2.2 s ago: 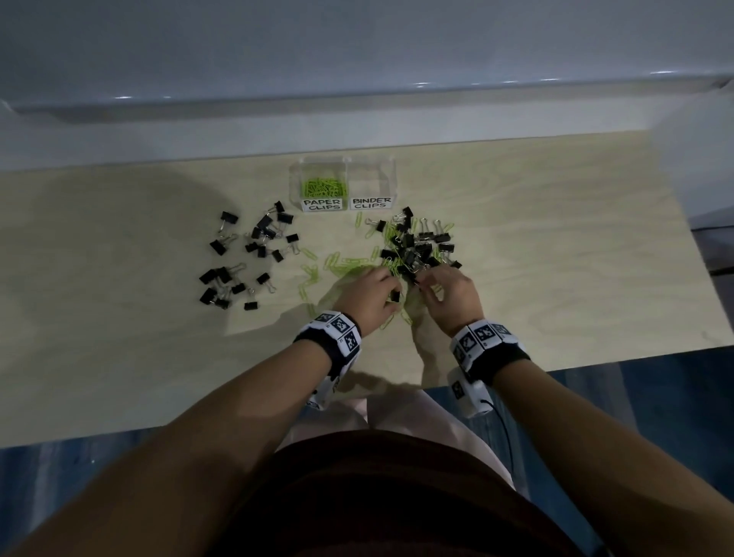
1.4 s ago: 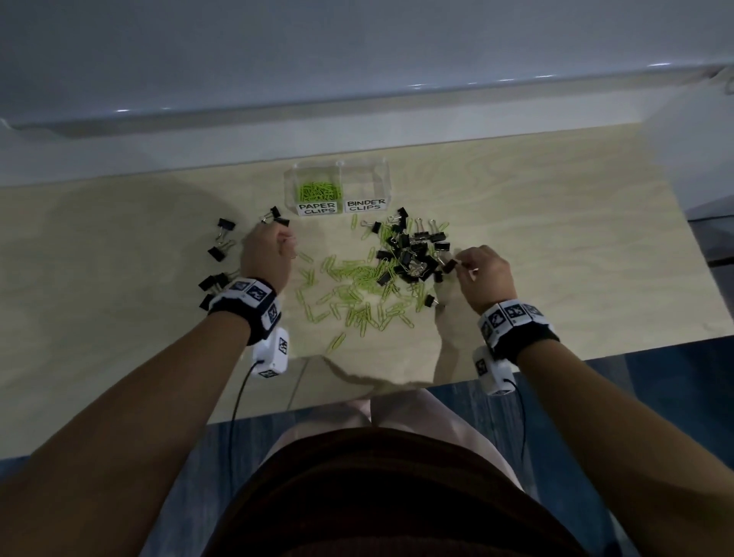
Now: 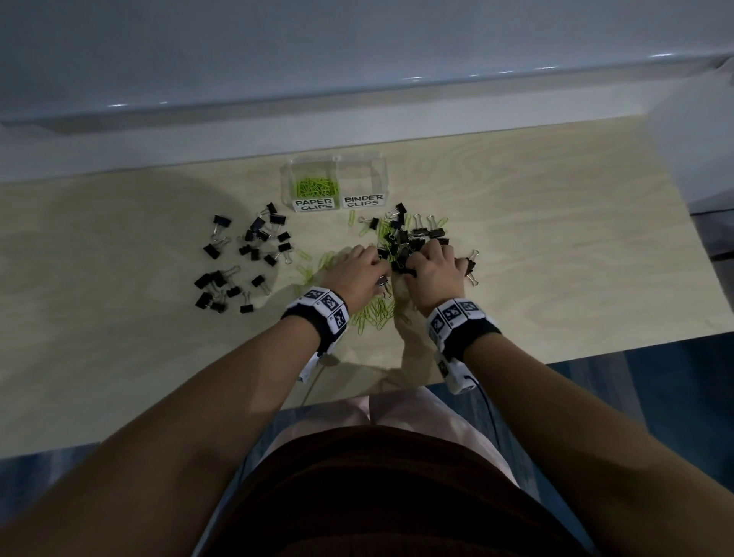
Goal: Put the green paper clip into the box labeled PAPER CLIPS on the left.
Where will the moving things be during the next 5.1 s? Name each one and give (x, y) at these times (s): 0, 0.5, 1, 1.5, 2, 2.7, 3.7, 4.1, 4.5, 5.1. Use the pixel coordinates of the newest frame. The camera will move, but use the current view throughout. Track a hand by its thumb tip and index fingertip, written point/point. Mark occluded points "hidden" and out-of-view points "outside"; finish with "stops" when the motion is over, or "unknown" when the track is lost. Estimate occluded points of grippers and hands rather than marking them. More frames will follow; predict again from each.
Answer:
bunch of green paper clips: (358, 278) (358, 278) (358, 278) (350, 285) (348, 274) (299, 170) hidden hidden hidden hidden
bunch of green paper clips: hidden hidden hidden hidden hidden (340, 267) (350, 274) (363, 267) (320, 169) hidden
bunch of green paper clips: hidden hidden hidden hidden hidden hidden (346, 278) (342, 272) (319, 249) (323, 187)
black binder clip: (383, 281) (342, 254) hidden hidden hidden hidden hidden hidden hidden hidden
left hand: (384, 287)/(387, 270) (353, 257)/(346, 249) (296, 261)/(300, 252) (334, 342)/(319, 272) (346, 278)/(346, 263) (294, 178)/(292, 172) (352, 290)/(346, 267) (336, 276)/(336, 276) (323, 255)/(324, 253) (325, 197)/(322, 182)
right hand: (405, 277)/(413, 266) (471, 244)/(468, 250) (424, 291)/(422, 295) (361, 316)/(365, 265) (368, 274)/(354, 258) (323, 169)/(317, 164) (366, 278)/(351, 263) (380, 269)/(375, 266) (328, 174)/(327, 168) (378, 272)/(375, 270)

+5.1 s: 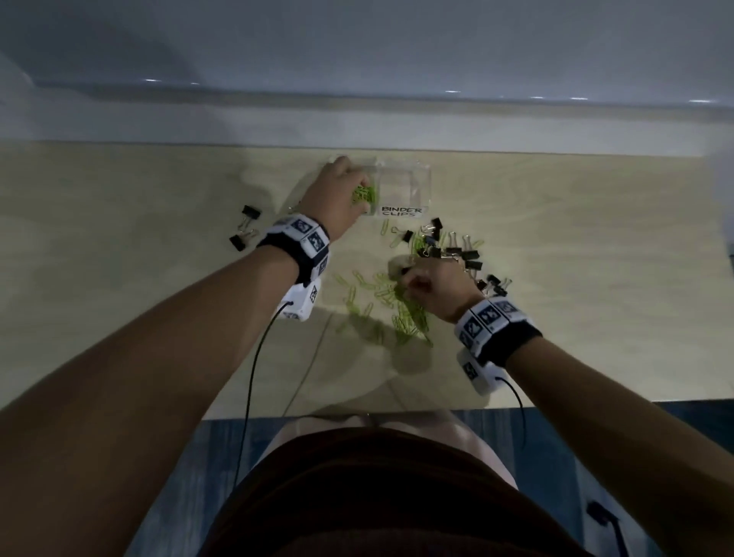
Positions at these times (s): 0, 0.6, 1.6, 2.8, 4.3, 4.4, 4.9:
bunch of green paper clips: (401, 312) (396, 301) (349, 176) hidden hidden hidden hidden
bunch of green paper clips: hidden hidden (380, 298) (388, 292) (363, 185) (370, 189) hidden
bunch of black binder clips: (452, 255) (452, 255) (452, 255) (452, 255) (452, 255) (452, 255) (424, 253)
left hand: (365, 204)/(364, 188) (388, 306)/(392, 279) (343, 167)/(335, 166) (388, 348)/(372, 284) (360, 183)/(356, 178) (371, 197)/(368, 185) (395, 261)/(400, 245)
right hand: (408, 290)/(405, 287) (402, 324)/(406, 295) (369, 179)/(363, 173) (387, 313)/(387, 272) (413, 209)/(401, 212) (430, 236)/(418, 239) (421, 261)/(410, 247)

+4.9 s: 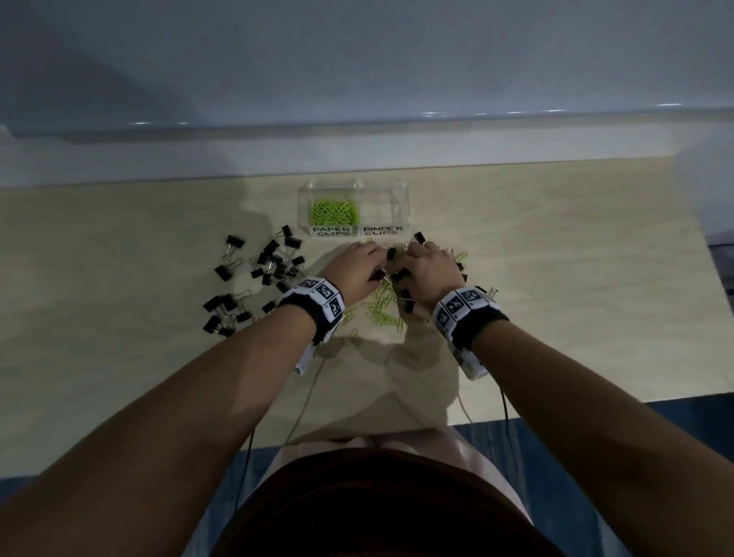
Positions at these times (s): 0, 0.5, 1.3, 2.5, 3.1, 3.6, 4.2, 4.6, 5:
black binder clip: (377, 276) (308, 264) hidden hidden hidden hidden hidden hidden hidden
black binder clip: hidden hidden hidden (367, 275) (301, 284) stops
bunch of black binder clips: (404, 273) (413, 269) hidden (443, 277) (456, 276) (447, 277) (458, 281) stops
left hand: (380, 280)/(384, 263) (316, 267)/(310, 261) (349, 254)/(356, 241) (367, 280)/(379, 258) (304, 294)/(306, 269) (363, 280)/(369, 259) (293, 296)/(291, 293) (294, 328)/(289, 308) (305, 338)/(310, 311)
right hand: (405, 278)/(394, 264) (425, 278)/(415, 263) (411, 273)/(401, 257) (452, 274)/(453, 270) (405, 314)/(404, 300) (455, 288)/(454, 284) (364, 298)/(351, 285) (332, 288)/(293, 275) (342, 288)/(296, 270)

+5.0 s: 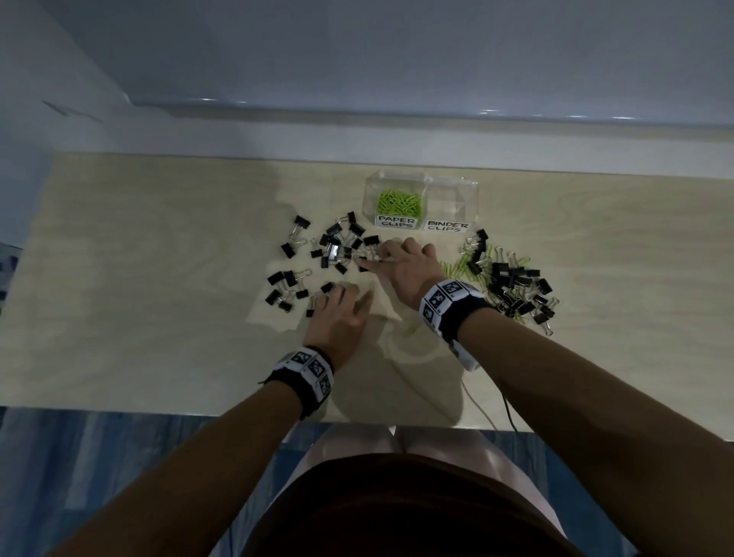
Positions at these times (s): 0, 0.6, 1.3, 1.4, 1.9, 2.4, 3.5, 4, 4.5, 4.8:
bunch of green paper clips: hidden (437, 304) (442, 289) (442, 286) (408, 176) hidden hidden hidden hidden hidden
bunch of green paper clips: hidden hidden hidden hidden (427, 292) (437, 293) (451, 306) (446, 308) (414, 196) (418, 201)
left hand: (358, 322)/(366, 296) (421, 320)/(420, 283) (421, 288)/(421, 285) (421, 284)/(421, 280) (399, 176)/(397, 174) (406, 308)/(416, 281) (442, 315)/(441, 304) (435, 308)/(427, 296) (410, 212)/(401, 212) (421, 187)/(407, 187)
right hand: (400, 278)/(359, 255) (462, 309)/(445, 284) (467, 295)/(461, 292) (468, 284)/(466, 279) (423, 192)/(416, 186) (466, 278)/(450, 268) (465, 306)/(461, 296) (466, 319)/(463, 304) (421, 188)/(416, 186) (479, 208)/(470, 205)

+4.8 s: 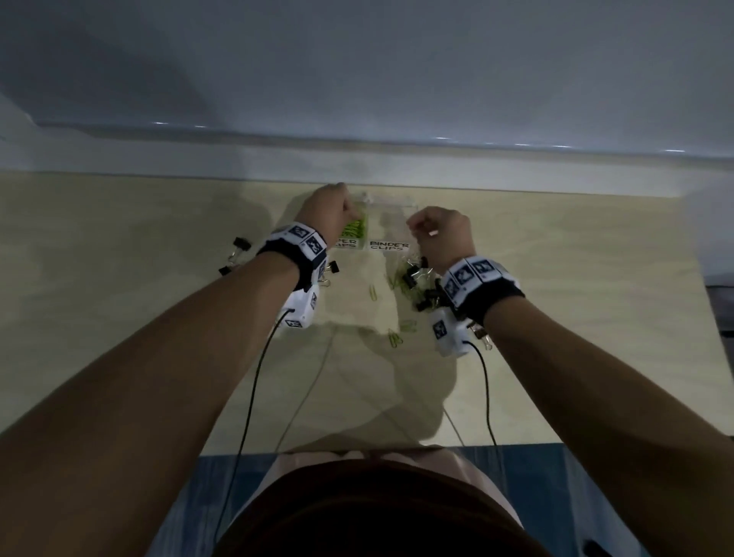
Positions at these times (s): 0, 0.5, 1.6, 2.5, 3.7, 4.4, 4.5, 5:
black binder clip: hidden hidden hidden hidden (423, 289) (374, 260) (343, 265) hidden
left hand: (359, 209)/(346, 209) (418, 283)/(415, 273) (410, 271)/(420, 261) (412, 306)/(418, 278) (377, 286)/(389, 272) (371, 270)/(375, 252) (344, 274)/(343, 256) (452, 299)/(455, 290)
right hand: (416, 230)/(407, 226) (430, 271)/(414, 261) (426, 269)/(427, 263) (434, 321)/(439, 291) (462, 310)/(459, 296) (507, 301)/(509, 294) (506, 310)/(509, 298) (449, 340)/(457, 325)

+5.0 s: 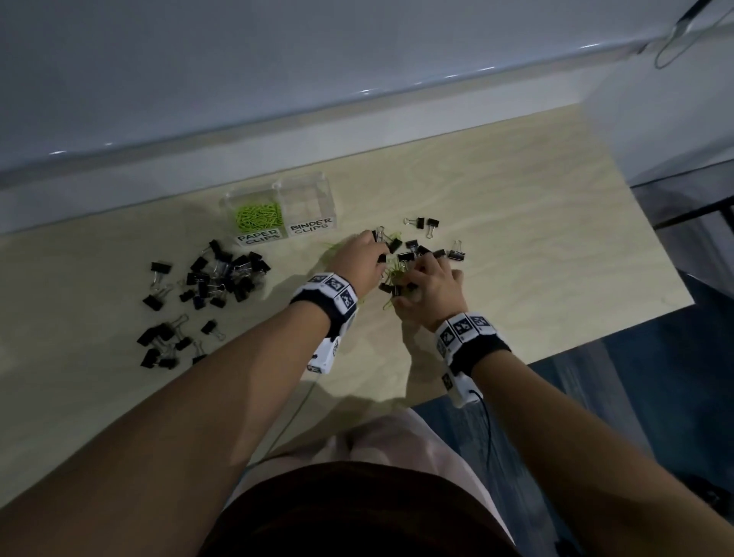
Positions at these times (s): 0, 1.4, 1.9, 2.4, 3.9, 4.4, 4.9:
bunch of black binder clips: (413, 264) (374, 254) (425, 254) (412, 259) (447, 253) stops
black binder clip: hidden (368, 233) hidden hidden (387, 224) (388, 224) (353, 201)
left hand: (386, 260)/(388, 250) (351, 237)/(373, 226) (374, 246)/(386, 234) (369, 221)/(388, 212) (420, 288)/(423, 281) (373, 223)/(382, 208) (379, 240)/(396, 227)
right hand: (396, 300)/(401, 284) (365, 263)/(371, 246) (422, 248)/(426, 234) (407, 250)/(407, 242) (456, 274)/(458, 270) (373, 294)/(372, 293) (391, 290)/(394, 292)

